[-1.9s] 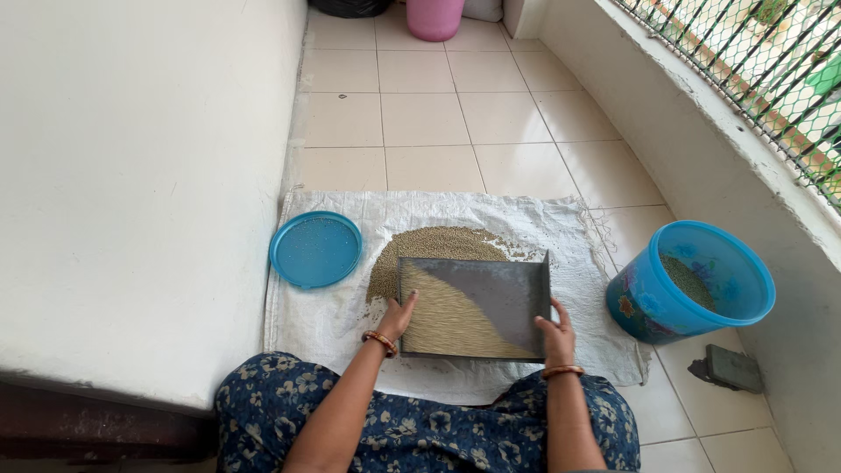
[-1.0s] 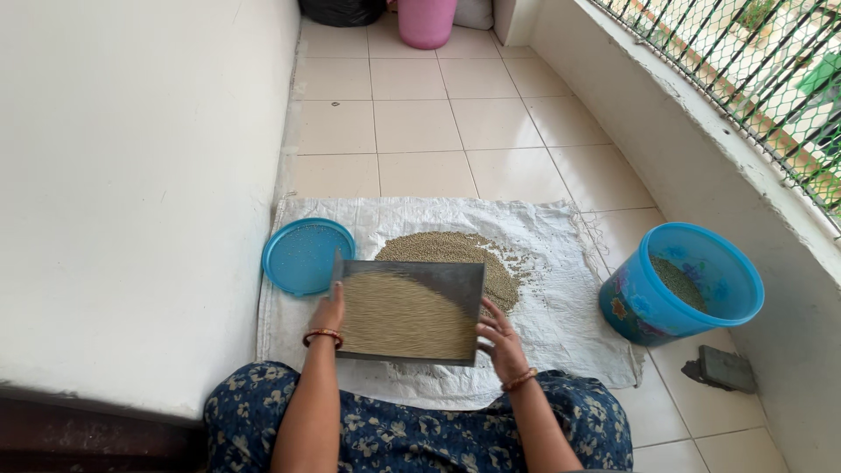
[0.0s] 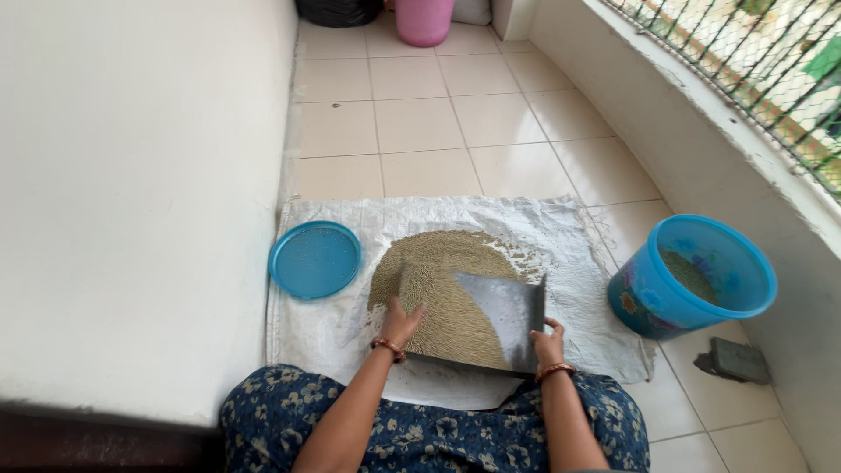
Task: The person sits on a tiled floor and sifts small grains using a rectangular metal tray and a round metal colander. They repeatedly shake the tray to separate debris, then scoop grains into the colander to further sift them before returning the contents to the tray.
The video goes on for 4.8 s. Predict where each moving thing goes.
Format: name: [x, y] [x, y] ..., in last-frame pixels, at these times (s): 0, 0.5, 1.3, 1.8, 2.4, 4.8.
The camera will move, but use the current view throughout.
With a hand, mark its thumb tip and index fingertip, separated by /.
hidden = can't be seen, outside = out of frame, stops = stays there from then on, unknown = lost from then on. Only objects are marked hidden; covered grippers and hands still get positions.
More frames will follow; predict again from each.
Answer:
rectangular metal tray: [470, 319] [465, 322] [457, 302] [448, 318] stops
white woven sack: [449, 300] [449, 300] [449, 300] [449, 300] [449, 295] [438, 281]
left hand: [424, 308]/[392, 296] [405, 296]/[388, 302] [392, 297]/[389, 285] [406, 308]/[392, 289] [440, 406]/[442, 393] unknown
right hand: [530, 330]/[543, 316] [531, 323]/[542, 315] [527, 297]/[526, 292] [554, 318]/[554, 309] [630, 329]/[633, 331] [577, 237]/[581, 227]

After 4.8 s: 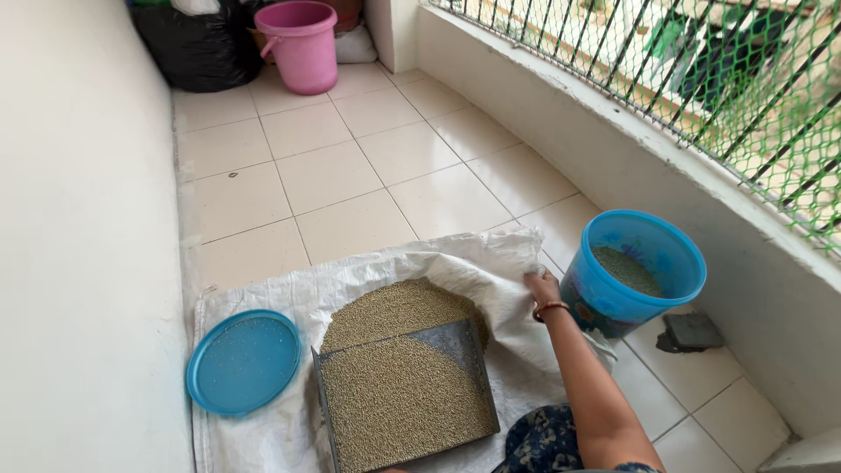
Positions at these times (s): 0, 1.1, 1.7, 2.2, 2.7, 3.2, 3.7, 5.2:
rectangular metal tray: [405, 394] [405, 394] [405, 394] [405, 394] [406, 392] [403, 386] [374, 394] [444, 379]
white woven sack: [388, 361] [399, 391] [382, 398] [391, 397] [401, 400] stops
right hand: [521, 270]/[522, 257] [627, 349]/[645, 344] [534, 332]/[537, 314] [586, 353]/[621, 327] [476, 391]/[487, 382] [476, 377]/[482, 369] [444, 390]/[447, 376] [509, 377]/[509, 379]

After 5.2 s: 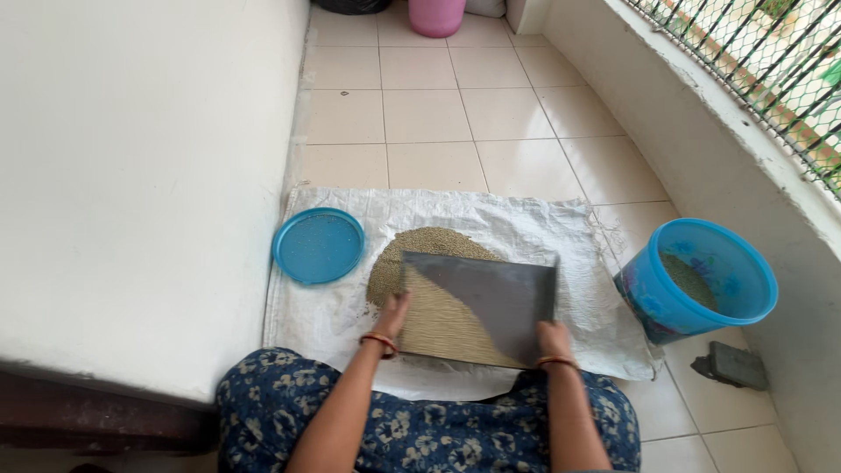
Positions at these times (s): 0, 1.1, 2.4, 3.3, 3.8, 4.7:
rectangular metal tray: [474, 310] [439, 304] [459, 318] [455, 322] [455, 317] [450, 308]
left hand: [398, 285]/[401, 298] [386, 284]/[369, 289] [395, 284]/[386, 286] [388, 284]/[382, 288] [385, 285]/[380, 287] [377, 281]/[371, 283]
right hand: [534, 321]/[534, 325] [507, 320]/[508, 312] [529, 318]/[545, 318] [531, 322]/[539, 323] [534, 317]/[540, 317] [527, 313]/[535, 304]

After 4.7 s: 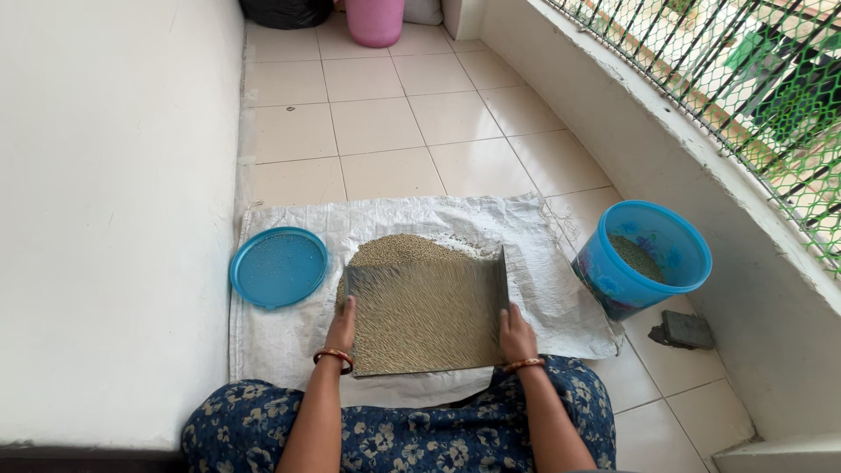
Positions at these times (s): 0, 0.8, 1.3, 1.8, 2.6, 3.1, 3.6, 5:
rectangular metal tray: [427, 317] [405, 316] [391, 318] [405, 318] [413, 317] [429, 326] [428, 330] [430, 315]
left hand: [351, 298]/[346, 300] [341, 295]/[333, 301] [322, 292]/[311, 304] [341, 292]/[324, 301] [354, 295]/[323, 297] [372, 296]/[353, 295] [360, 302]/[345, 293] [356, 309]/[342, 293]
right hand: [502, 313]/[509, 304] [479, 328]/[485, 305] [468, 324]/[471, 304] [480, 317]/[483, 300] [483, 311]/[488, 301] [497, 308]/[504, 310] [507, 311]/[507, 312] [510, 308]/[511, 308]

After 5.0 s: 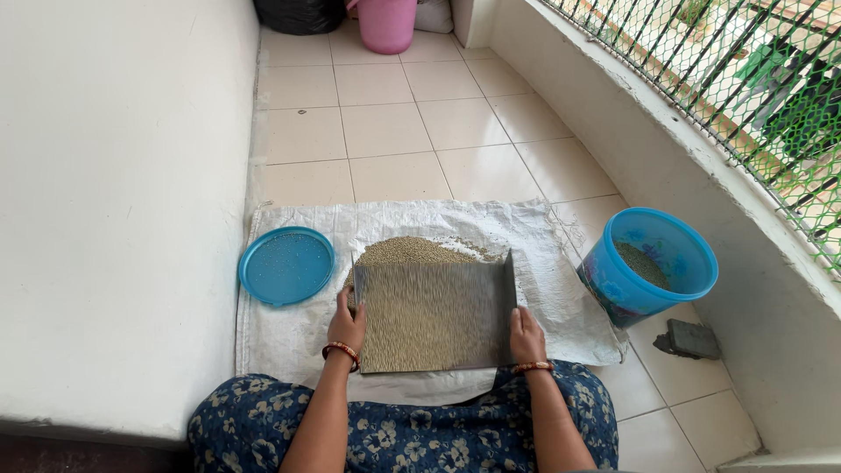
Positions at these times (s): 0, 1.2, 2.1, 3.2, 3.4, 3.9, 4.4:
rectangular metal tray: [435, 315] [415, 310] [421, 310] [426, 322] [424, 316] [427, 323] [426, 333]
left hand: [362, 307]/[348, 292] [353, 287]/[332, 290] [348, 286]/[339, 291] [361, 304]/[345, 293] [354, 300]/[339, 289] [360, 302]/[344, 291] [362, 307]/[347, 293]
right hand: [514, 310]/[515, 311] [488, 311]/[493, 294] [495, 312]/[496, 297] [508, 310]/[506, 309] [508, 308]/[508, 306] [510, 317]/[511, 314] [509, 322]/[510, 320]

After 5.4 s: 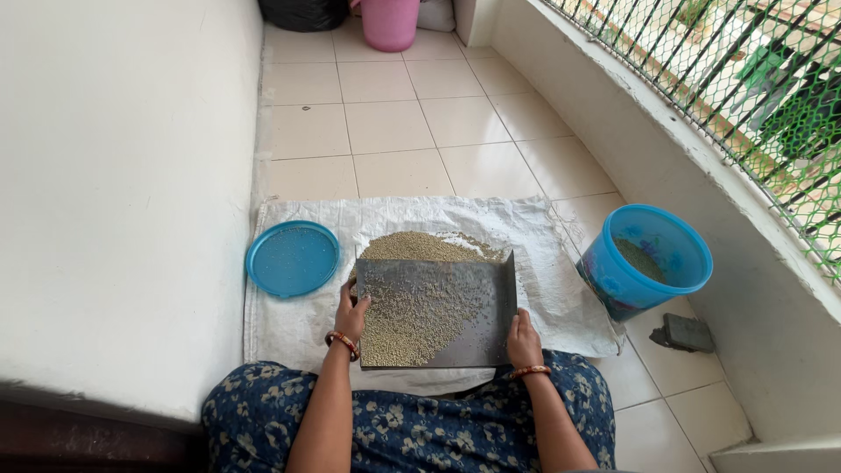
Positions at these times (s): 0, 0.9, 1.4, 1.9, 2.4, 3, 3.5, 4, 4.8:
left hand: [370, 301]/[358, 289] [353, 294]/[355, 297] [362, 291]/[363, 292] [351, 286]/[357, 289] [364, 294]/[354, 291] [364, 289]/[362, 287] [364, 287]/[360, 283] [365, 291]/[360, 285] [351, 288]/[348, 277]
right hand: [513, 320]/[516, 316] [505, 314]/[506, 300] [515, 315]/[514, 304] [506, 315]/[504, 308] [512, 313]/[511, 322] [519, 313]/[521, 323] [514, 314]/[518, 317] [511, 317]/[514, 325] [513, 312]/[513, 313]

